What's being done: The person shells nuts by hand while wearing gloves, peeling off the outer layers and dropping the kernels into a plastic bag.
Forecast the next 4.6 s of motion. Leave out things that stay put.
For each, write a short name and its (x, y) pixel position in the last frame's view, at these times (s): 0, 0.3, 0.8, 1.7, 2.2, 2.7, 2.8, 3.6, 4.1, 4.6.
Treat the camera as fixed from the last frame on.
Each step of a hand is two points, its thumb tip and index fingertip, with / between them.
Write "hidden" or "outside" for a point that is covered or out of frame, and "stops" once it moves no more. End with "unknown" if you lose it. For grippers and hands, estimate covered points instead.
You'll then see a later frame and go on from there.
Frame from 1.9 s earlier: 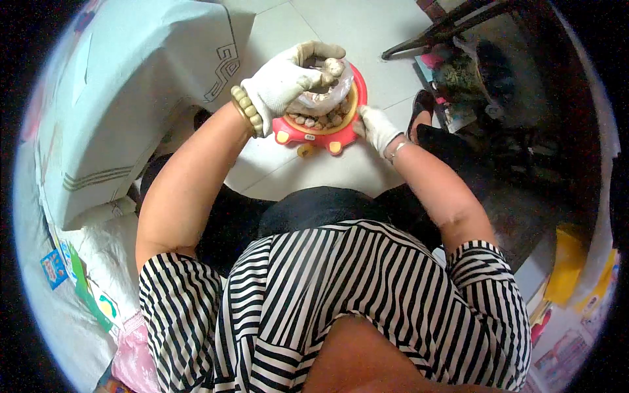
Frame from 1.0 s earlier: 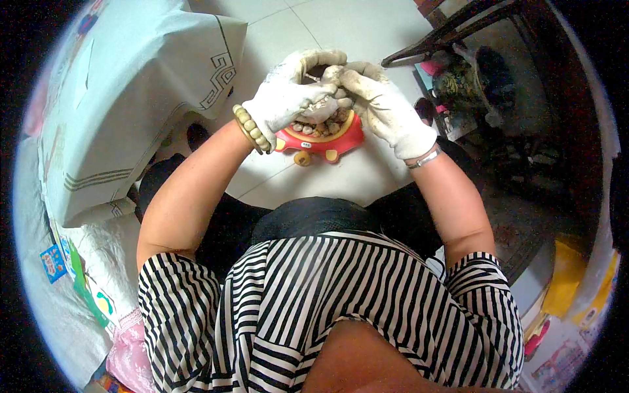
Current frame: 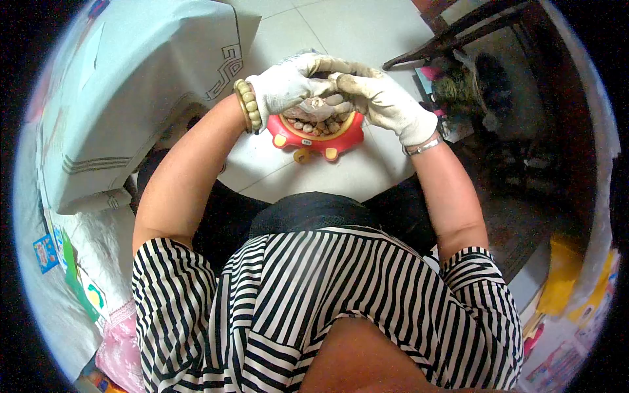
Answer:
left hand: (339, 85)/(350, 71) (338, 94)/(348, 76) (340, 105)/(351, 75) (336, 85)/(341, 65) (325, 75)/(326, 63) (334, 79)/(332, 67) (338, 86)/(332, 70) (329, 80)/(330, 65) (320, 65)/(322, 55) (330, 74)/(332, 70)
right hand: (343, 80)/(320, 73) (340, 81)/(322, 74) (338, 91)/(322, 79) (349, 73)/(330, 64) (352, 69)/(334, 64) (346, 70)/(333, 66) (337, 72)/(328, 70) (346, 66)/(335, 64) (343, 69)/(340, 59) (339, 73)/(332, 67)

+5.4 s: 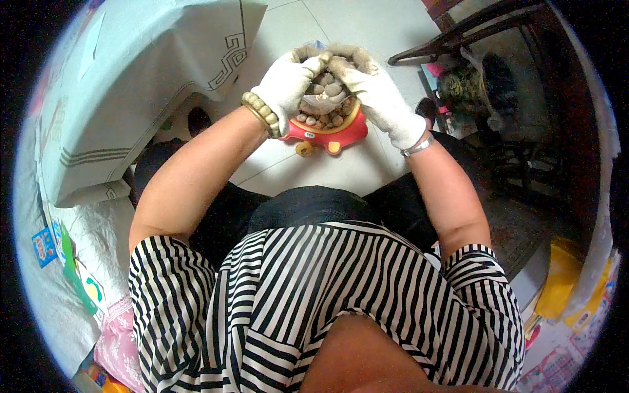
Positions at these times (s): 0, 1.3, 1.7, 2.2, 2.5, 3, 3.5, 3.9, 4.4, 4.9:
light brown walnut: (326, 60) (333, 54) (336, 57) (331, 54) (330, 57) (338, 68) (325, 59) (324, 54) (329, 50) (336, 48)
left hand: (323, 57)/(328, 57) (319, 48)/(333, 52) (318, 46)/(332, 54) (317, 47)/(332, 57) (319, 52)/(333, 57) (328, 54)/(330, 56) (321, 57)/(323, 58) (312, 49)/(320, 50) (328, 48)/(331, 53) (328, 40)/(340, 43)
right hand: (337, 62)/(329, 56) (349, 44)/(332, 52) (350, 43)/(329, 53) (342, 51)/(330, 54) (343, 47)/(330, 54) (341, 46)/(321, 55) (333, 58)/(318, 63) (337, 53)/(324, 53) (337, 54)/(331, 45) (350, 46)/(336, 42)

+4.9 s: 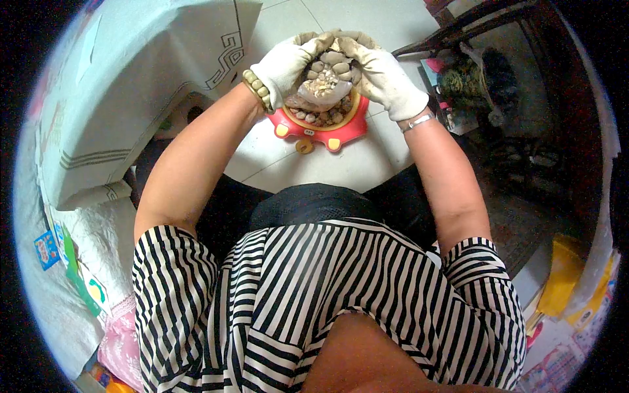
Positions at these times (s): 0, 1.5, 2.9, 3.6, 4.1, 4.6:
light brown walnut: (333, 44) (333, 43) (313, 56) (324, 56) stops
left hand: (325, 37)/(338, 40) (327, 34)/(341, 41) (312, 50)/(321, 41) (321, 52)/(329, 40) (320, 56)/(324, 42) (320, 58)/(324, 42)
right hand: (347, 42)/(333, 38) (355, 37)/(337, 43) (343, 39)/(325, 43) (329, 53)/(328, 53) (328, 50)/(326, 51) (329, 49)/(321, 51)

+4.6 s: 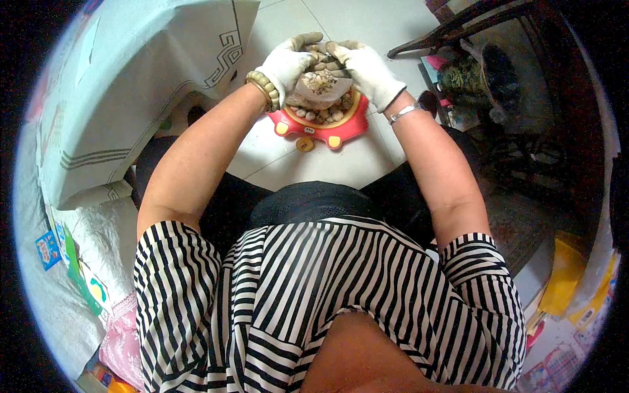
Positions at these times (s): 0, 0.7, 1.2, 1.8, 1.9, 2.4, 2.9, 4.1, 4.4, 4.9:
light brown walnut: (323, 52) (326, 51) (320, 52) (327, 49) (326, 47) (331, 47) (332, 40) hidden hidden hidden
left hand: (319, 55)/(323, 39) (317, 55)/(319, 48) (311, 50)/(313, 47) (315, 41)/(325, 42) (313, 38)/(324, 40) (328, 46)/(329, 41) (316, 39)/(330, 33) (308, 47)/(317, 41) (314, 51)/(321, 48) (316, 49)/(316, 48)
right hand: (327, 46)/(320, 48) (332, 46)/(325, 44) (331, 47)/(327, 46) (330, 47)/(323, 46) (332, 45)/(325, 45) (328, 53)/(322, 50) (344, 37)/(331, 40) (332, 51)/(329, 48) (332, 56)/(324, 50) (337, 55)/(332, 46)

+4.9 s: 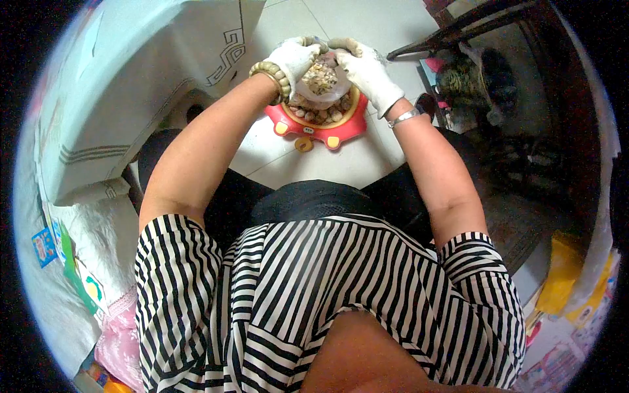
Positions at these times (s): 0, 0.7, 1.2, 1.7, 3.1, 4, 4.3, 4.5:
light brown walnut: hidden hidden hidden hidden (347, 57) (344, 54) (345, 52) (338, 46)
left hand: (318, 50)/(317, 48) (342, 50)/(338, 42) (306, 56)/(307, 43) (333, 41)/(331, 32) (348, 58)/(346, 42) (331, 42)/(333, 40) (332, 38)/(346, 41) (331, 41)/(339, 44)
right hand: (339, 55)/(333, 46) (351, 109)/(352, 106) (351, 104)/(352, 92) (346, 105)/(348, 93) (351, 66)/(343, 55) (348, 54)/(338, 51) (350, 50)/(340, 49) (347, 48)/(339, 48)

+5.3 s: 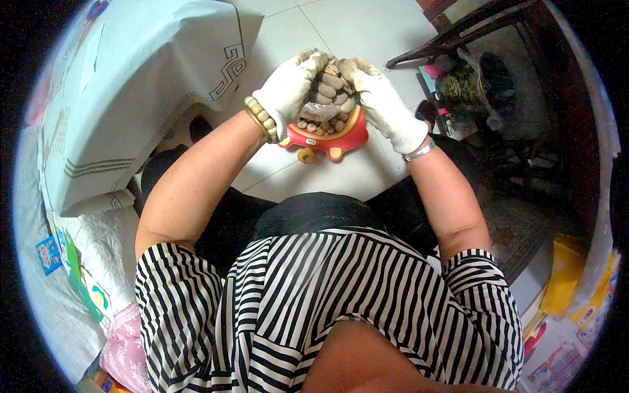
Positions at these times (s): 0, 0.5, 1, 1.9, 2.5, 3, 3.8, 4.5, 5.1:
light brown walnut: (332, 69) (344, 86) (335, 82) (330, 75) (345, 69) (344, 64) (332, 67) stops
left hand: (321, 57)/(334, 64) (313, 63)/(325, 61) (341, 89)/(335, 70) (336, 82)/(333, 65) (336, 81)/(335, 63) (331, 62)/(331, 57) (327, 68)/(327, 63) stops
right hand: (347, 66)/(333, 67) (344, 61)/(324, 73) (347, 53)/(320, 67) (337, 64)/(326, 66) (348, 54)/(330, 59) (355, 52)/(340, 61) (343, 63)/(328, 65) (342, 61)/(329, 65) (338, 68)/(331, 67)

